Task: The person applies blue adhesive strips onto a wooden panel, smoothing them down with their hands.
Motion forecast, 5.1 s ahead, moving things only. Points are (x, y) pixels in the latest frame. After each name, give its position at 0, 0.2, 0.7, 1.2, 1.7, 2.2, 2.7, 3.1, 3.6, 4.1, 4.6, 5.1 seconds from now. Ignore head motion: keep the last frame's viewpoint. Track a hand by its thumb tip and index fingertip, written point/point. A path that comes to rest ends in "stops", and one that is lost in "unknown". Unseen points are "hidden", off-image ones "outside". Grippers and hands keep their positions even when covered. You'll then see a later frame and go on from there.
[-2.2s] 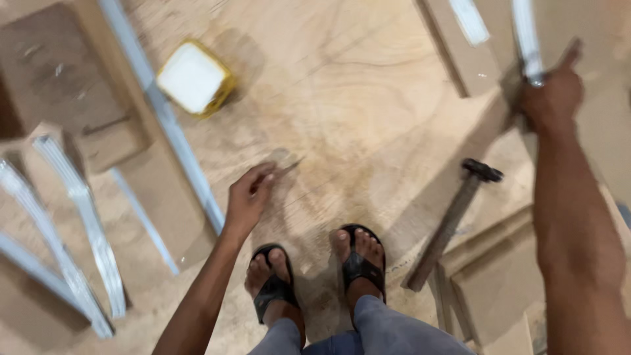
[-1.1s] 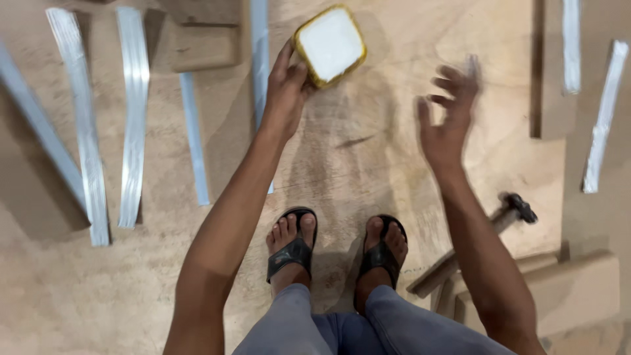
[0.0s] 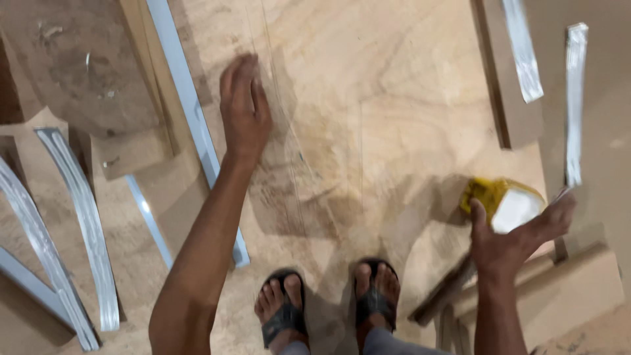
yellow glue container: (503, 205) (513, 220) stops
left hand: (257, 82)/(257, 59) (250, 35)/(245, 2) (249, 59)/(232, 32) (256, 41)/(243, 18) (251, 57)/(242, 27) (283, 121)/(277, 92) (283, 124)/(276, 96) (282, 126)/(274, 97) (280, 126)/(272, 97) (278, 123)/(272, 95) (274, 115)/(279, 88) (275, 107)/(278, 81)
right hand: (466, 205)/(552, 193) (430, 127)/(478, 107) (424, 101)/(459, 73) (429, 86)/(457, 60) (424, 101)/(442, 76) (434, 88)/(467, 61) (415, 88)/(456, 70) (376, 135)/(427, 85) (388, 146)/(399, 94) (372, 146)/(380, 100) (397, 147)/(400, 108) (511, 124)/(570, 84)

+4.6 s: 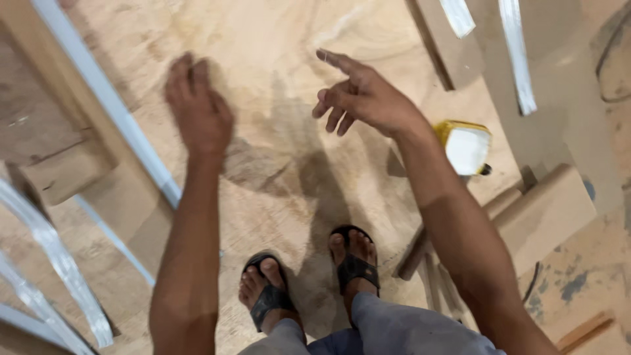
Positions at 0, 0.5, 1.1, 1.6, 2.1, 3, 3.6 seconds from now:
light blue adhesive strip: (456, 16) (456, 16) (425, 5) (431, 15) (436, 26) (449, 24) (453, 27)
right hand: (329, 94)/(327, 53) (450, 47)/outside (454, 37)/outside (453, 40)/outside (456, 45)/(478, 12) (466, 34)/(482, 12) (489, 23)/(493, 8)

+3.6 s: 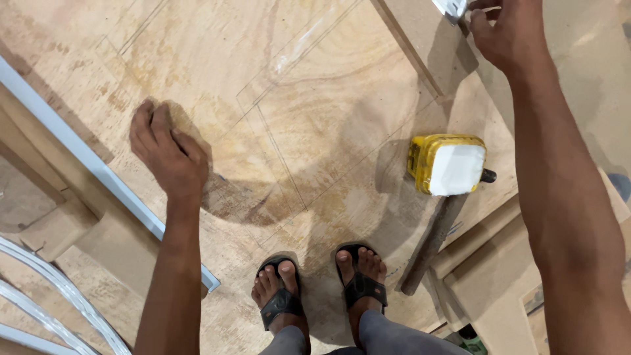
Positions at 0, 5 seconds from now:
right hand: (471, 17)/(472, 0) (308, 149)/(319, 116)

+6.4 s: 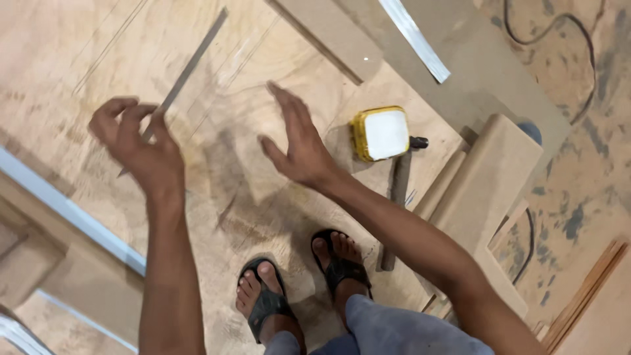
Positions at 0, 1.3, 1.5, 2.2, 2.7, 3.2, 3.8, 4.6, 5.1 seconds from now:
light blue adhesive strip: (185, 74) (169, 73) (157, 93) (106, 172) (125, 166) (117, 192) stops
light blue adhesive strip: (411, 35) (451, 3) outside (274, 113) (252, 143) (260, 150) (262, 150) (266, 148) (270, 149)
left hand: (159, 117)/(161, 113) (140, 133)/(141, 136) (132, 144)/(131, 146) (105, 168)/(99, 173) (118, 165)/(112, 165) (122, 159)/(112, 157) (125, 161)/(115, 156) (127, 160)/(117, 159) unknown
right hand: (267, 135)/(278, 85) (477, 33)/(474, 10) (486, 53)/(471, 32) (303, 174)/(286, 139) (295, 206)/(289, 175) (298, 210)/(294, 184) (297, 207)/(292, 185) (300, 206)/(292, 187) (305, 205)/(290, 191)

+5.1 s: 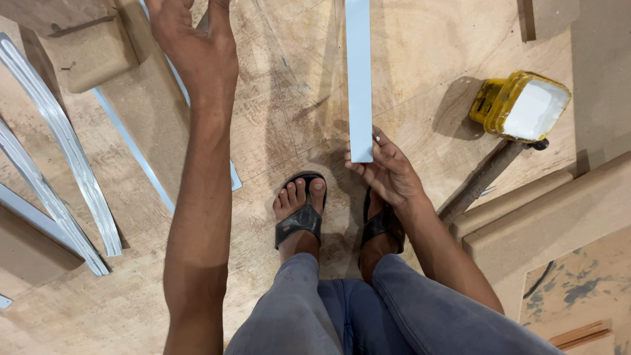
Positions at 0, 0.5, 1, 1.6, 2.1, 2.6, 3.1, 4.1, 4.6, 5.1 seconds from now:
light blue adhesive strip: (204, 20) (202, 18) (235, 9) outside outside outside outside outside (321, 2) (330, 6)
light blue adhesive strip: (359, 71) (361, 68) (512, 26) outside outside outside outside outside outside outside
right hand: (374, 148)/(363, 126) (366, 145)/(370, 115) (493, 97)/(526, 50) (590, 0)/outside (577, 2)/outside outside outside outside outside (347, 70)/(373, 14)

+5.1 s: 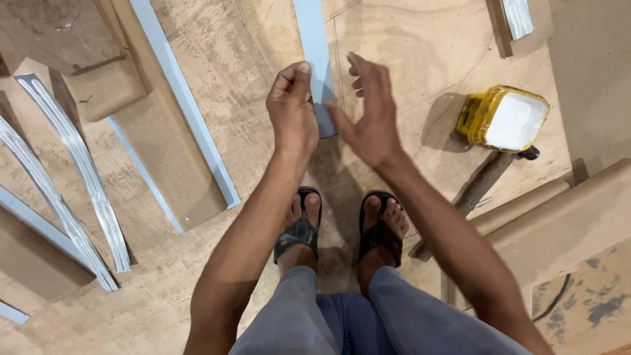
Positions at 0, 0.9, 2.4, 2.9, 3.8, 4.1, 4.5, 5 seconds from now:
light blue adhesive strip: (314, 47) (329, 40) (331, 57) (332, 64) (332, 73) (332, 74) (332, 77) (330, 88)
left hand: (304, 68)/(308, 66) (320, 74)/(320, 75) (323, 81)/(316, 44) (323, 63)/(320, 24) (326, 65)/(323, 31) (328, 68)/(324, 32) (327, 68)/(320, 35) (324, 65)/(316, 41)
right hand: (332, 102)/(350, 54) (319, 93)/(354, 46) (332, 126)/(359, 84) (331, 126)/(357, 86) (331, 128)/(356, 85) (332, 128)/(355, 84) (329, 127)/(355, 83) (369, 117)/(378, 90)

